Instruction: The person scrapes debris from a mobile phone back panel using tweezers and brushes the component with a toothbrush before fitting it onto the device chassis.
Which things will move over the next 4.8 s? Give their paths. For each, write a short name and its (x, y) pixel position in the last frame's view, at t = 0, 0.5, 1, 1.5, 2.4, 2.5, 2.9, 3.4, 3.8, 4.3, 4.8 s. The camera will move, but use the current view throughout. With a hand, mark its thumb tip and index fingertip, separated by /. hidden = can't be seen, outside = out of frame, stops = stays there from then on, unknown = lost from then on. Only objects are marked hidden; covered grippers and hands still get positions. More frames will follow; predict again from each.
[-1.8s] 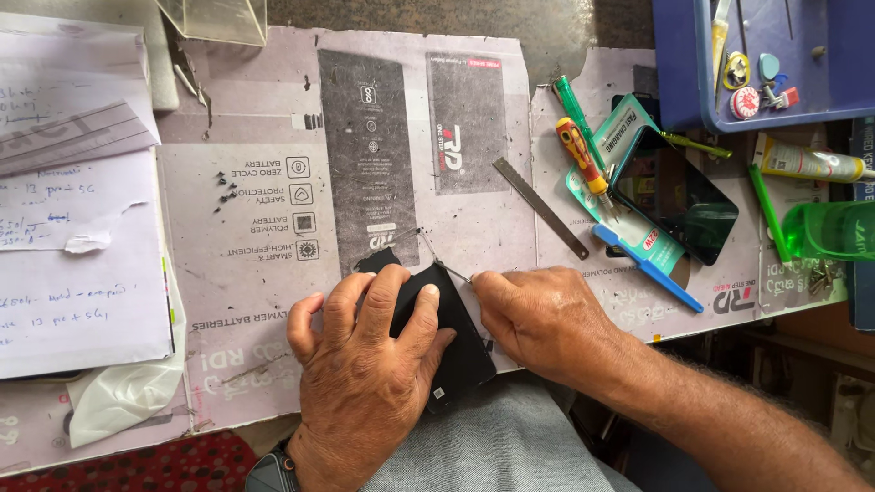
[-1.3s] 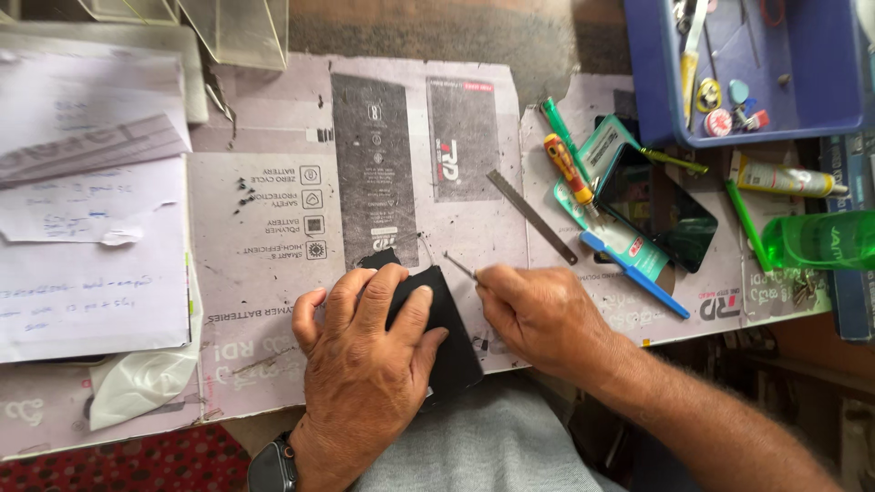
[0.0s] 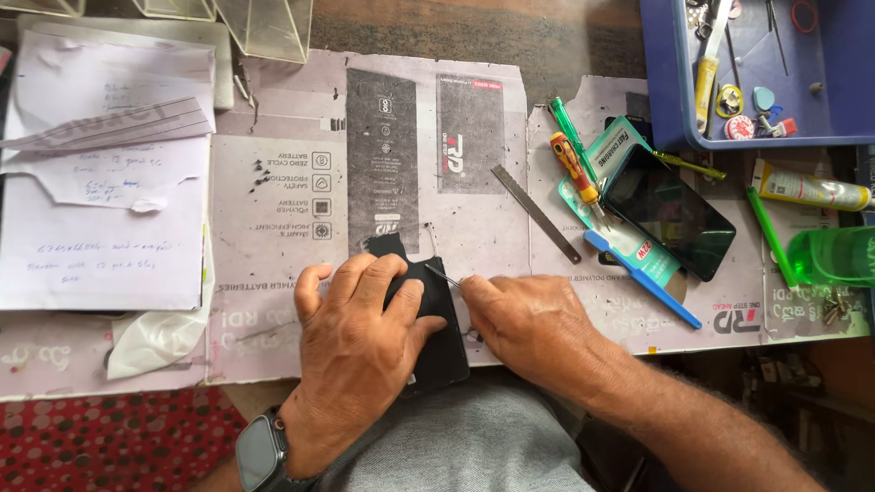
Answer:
teal and black phone back panel: (421, 314) (416, 301) (401, 290) (398, 286) (399, 285) (397, 286) (397, 287) (399, 294) (398, 312) stops
metal tweezers: (454, 282) (462, 261) (460, 263) (458, 242) (433, 228) (437, 233) (428, 249) (412, 232) (493, 241) (459, 286) (478, 277)
left hand: (440, 322)/(419, 281) (428, 324)/(413, 284) (430, 319)/(416, 282) (424, 309)/(417, 283) (407, 304)/(410, 267) (410, 304)/(413, 269) (412, 308)/(411, 267) (414, 312)/(396, 279) (417, 411)/(385, 350) (413, 408)/(387, 373) (413, 408)/(387, 373)
right hand: (472, 305)/(474, 296) (476, 281)/(476, 270) (476, 275)/(478, 262) (471, 261)/(474, 253) (440, 248)/(445, 245) (441, 249)/(453, 248) (438, 256)/(454, 259) (423, 262)/(425, 254) (495, 262)/(500, 248) (478, 311)/(481, 303) (490, 311)/(494, 303)

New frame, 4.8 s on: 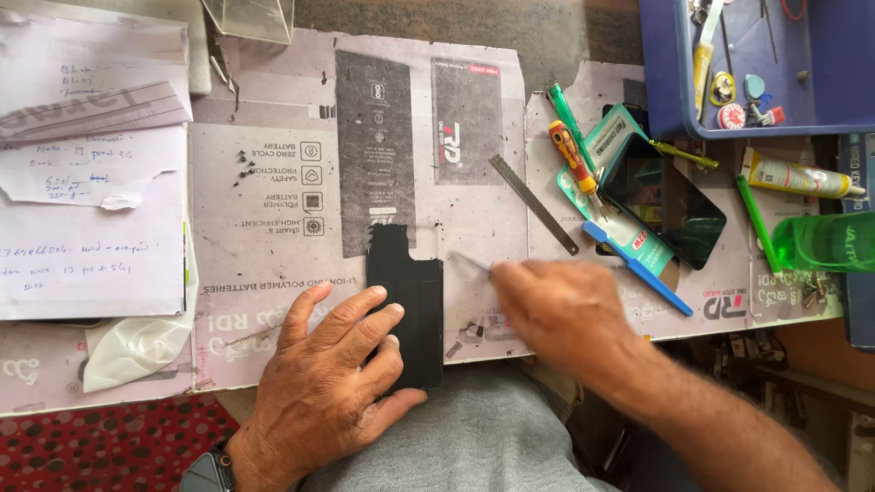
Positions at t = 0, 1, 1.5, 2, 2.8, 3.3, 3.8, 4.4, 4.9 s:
teal and black phone back panel: (406, 306) (390, 272) (387, 269) (388, 271) (389, 270) (387, 267) (384, 272) (387, 275) (376, 283)
metal tweezers: (483, 268) (462, 285) (452, 293) (456, 299) (456, 299) (475, 262) (471, 259) (499, 230) (508, 238)
left hand: (420, 403)/(392, 369) (398, 315)/(408, 274) (395, 319)/(404, 270) (395, 320)/(406, 273) (399, 318)/(407, 274) (397, 316)/(405, 272) (397, 319)/(404, 274) (415, 357)/(402, 286) (358, 366)/(373, 298)
right hand: (496, 302)/(499, 294) (490, 326)/(462, 284) (481, 328)/(461, 293) (482, 319)/(466, 286) (481, 308)/(472, 285) (490, 296)/(479, 275) (483, 272)/(481, 254) (499, 242)/(502, 226) (511, 258)/(527, 235)

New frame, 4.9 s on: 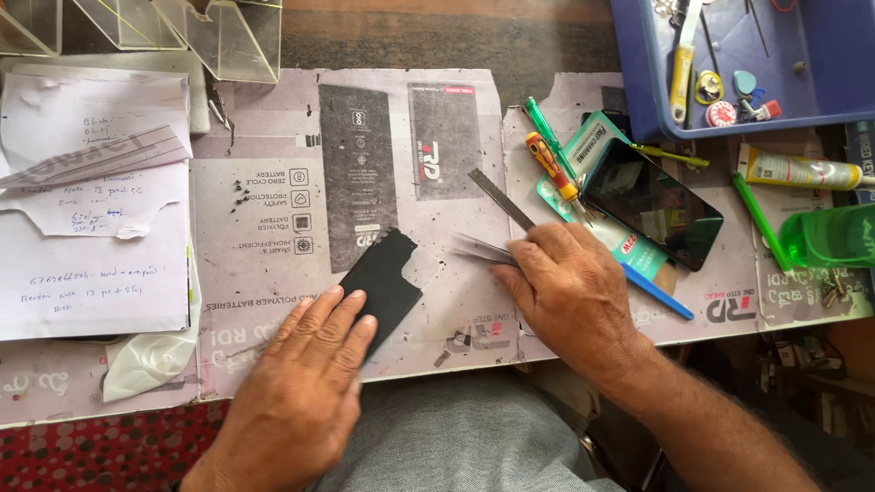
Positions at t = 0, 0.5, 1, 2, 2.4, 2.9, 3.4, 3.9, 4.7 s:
teal and black phone back panel: (369, 303) (367, 328) (377, 347) (377, 298) (356, 299) (373, 309) (368, 316) (362, 306) (349, 343)
metal tweezers: (500, 256) (546, 280) stops
left hand: (355, 382)/(365, 317) (299, 359)/(326, 340) (340, 364)/(344, 362) (316, 380)/(316, 341) (228, 322)/(304, 323) (313, 343)/(327, 330) (282, 318)/(321, 323) (325, 353)/(316, 330) (317, 321)/(300, 319)
right hand: (496, 275)/(509, 252) (422, 268)/(409, 257) (421, 263)/(409, 265) (444, 220)/(428, 228) (451, 247)/(436, 239) (427, 263)/(407, 222) (418, 261)/(402, 227) (421, 261)/(415, 235) (354, 284)/(358, 277)

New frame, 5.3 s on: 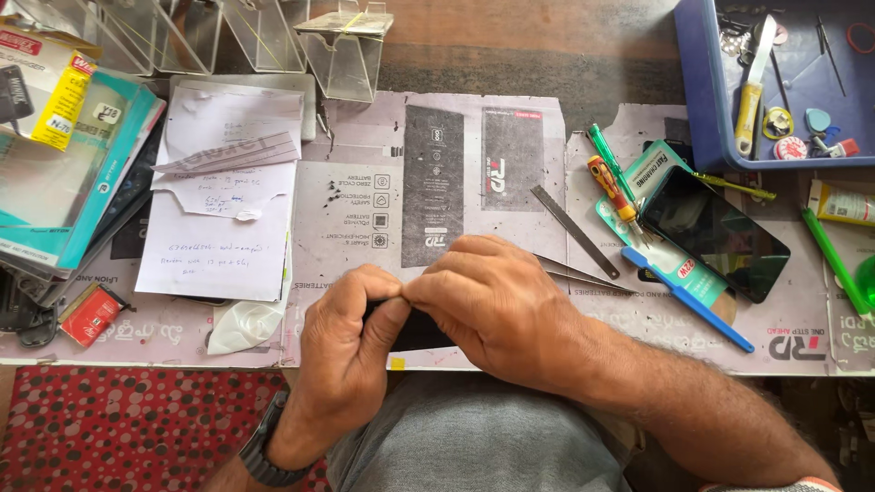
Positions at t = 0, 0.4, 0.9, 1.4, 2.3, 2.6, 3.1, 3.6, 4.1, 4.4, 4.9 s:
teal and black phone back panel: (427, 332) (433, 320) (459, 353) (452, 313) (443, 280) (454, 269) (455, 263) (450, 264) (446, 262) (441, 261) (413, 255)
blue toothbrush: (686, 298) (686, 298) (686, 298) (686, 298) (688, 273) (473, 329) (436, 318) (473, 261) (519, 214) (527, 221) (527, 237)
left hand: (405, 298)/(400, 299) (400, 292)/(392, 296) (413, 288)/(416, 306) (392, 309)/(385, 303) (421, 296)/(422, 279) (431, 293)/(436, 262) (425, 295)/(427, 260) (422, 291)/(419, 258) (409, 293)/(408, 265) (409, 289)/(406, 260) (381, 280)/(384, 259)
right hand: (425, 312)/(419, 292) (461, 314)/(448, 292) (453, 331)/(443, 312) (487, 313)/(486, 295) (707, 271)/(710, 264) (499, 339)/(474, 322) (490, 332)/(448, 320) (514, 307)/(495, 284) (540, 239)/(525, 218) (540, 243)/(535, 231) (544, 260)/(533, 232)

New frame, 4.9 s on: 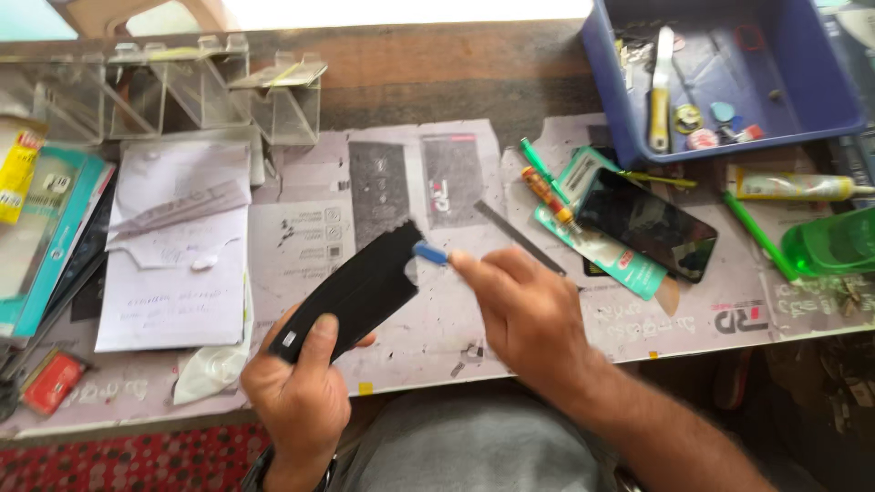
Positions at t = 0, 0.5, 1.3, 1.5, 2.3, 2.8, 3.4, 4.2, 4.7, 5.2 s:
teal and black phone back panel: (355, 294) (368, 284) (386, 346) (392, 349) (373, 334) (361, 323) (388, 343) (434, 327) (419, 344) (410, 373)
blue toothbrush: (451, 261) (460, 261) (424, 268) (446, 277) (433, 381) (434, 377) (464, 349) (506, 286) (489, 298) (490, 280)
left hand: (325, 323)/(329, 302) (349, 329)/(345, 305) (397, 341)/(407, 314) (396, 341)/(404, 313) (376, 315)/(378, 270) (359, 300)/(359, 267) (386, 323)/(384, 279) (396, 347)/(407, 350) (384, 330)/(382, 346) (388, 337)/(384, 338)
right hand: (476, 280)/(457, 256) (444, 277)/(446, 234) (430, 281)/(423, 255) (455, 291)/(444, 265) (470, 379)/(440, 367) (462, 380)/(440, 361) (472, 355)/(467, 329) (472, 271)/(473, 287) (451, 297)/(455, 310) (449, 271)/(450, 296)

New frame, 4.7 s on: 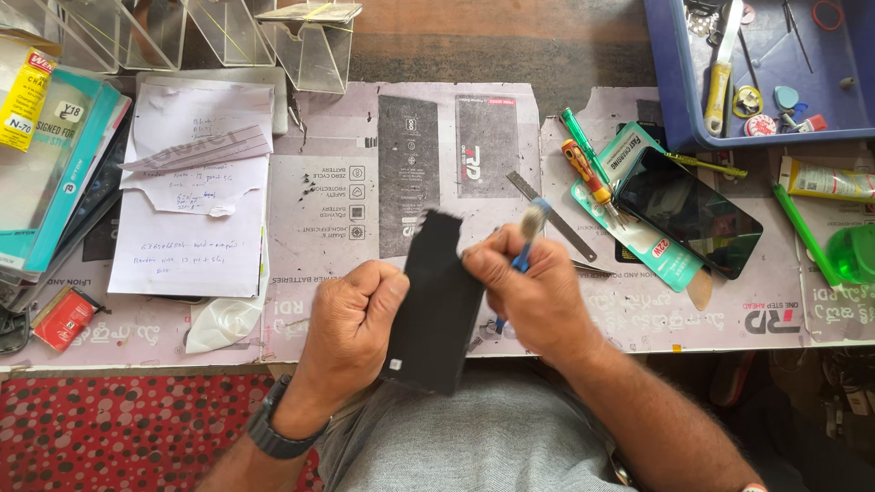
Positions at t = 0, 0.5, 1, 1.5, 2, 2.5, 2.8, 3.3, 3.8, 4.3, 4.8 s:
teal and black phone back panel: (437, 303) (427, 331) (449, 334) (445, 306) (436, 300) (423, 286) (430, 271) (441, 245) (441, 271) (413, 243) (318, 202)
blue toothbrush: (520, 262) (520, 244) (483, 262) (534, 237) (546, 329) (571, 290) (550, 226) (571, 215) (562, 220) (585, 220) (600, 201)
left hand: (403, 285)/(399, 301) (407, 292)/(403, 293) (429, 304)/(417, 321) (400, 311)/(399, 298) (384, 332)/(382, 325) (348, 290)/(337, 274) (348, 267)/(369, 261) (349, 277)/(388, 277) (355, 269)/(367, 304) (333, 276)/(356, 263) (255, 268)/(255, 238)
right hand: (475, 259)/(476, 273) (476, 232)/(473, 258) (447, 267)/(448, 256) (478, 250)/(488, 248) (497, 309)/(502, 265) (503, 272)/(510, 256) (517, 211)/(493, 216) (534, 197)/(513, 224) (516, 222)/(509, 238) (532, 223)/(523, 223) (591, 214)/(601, 199)

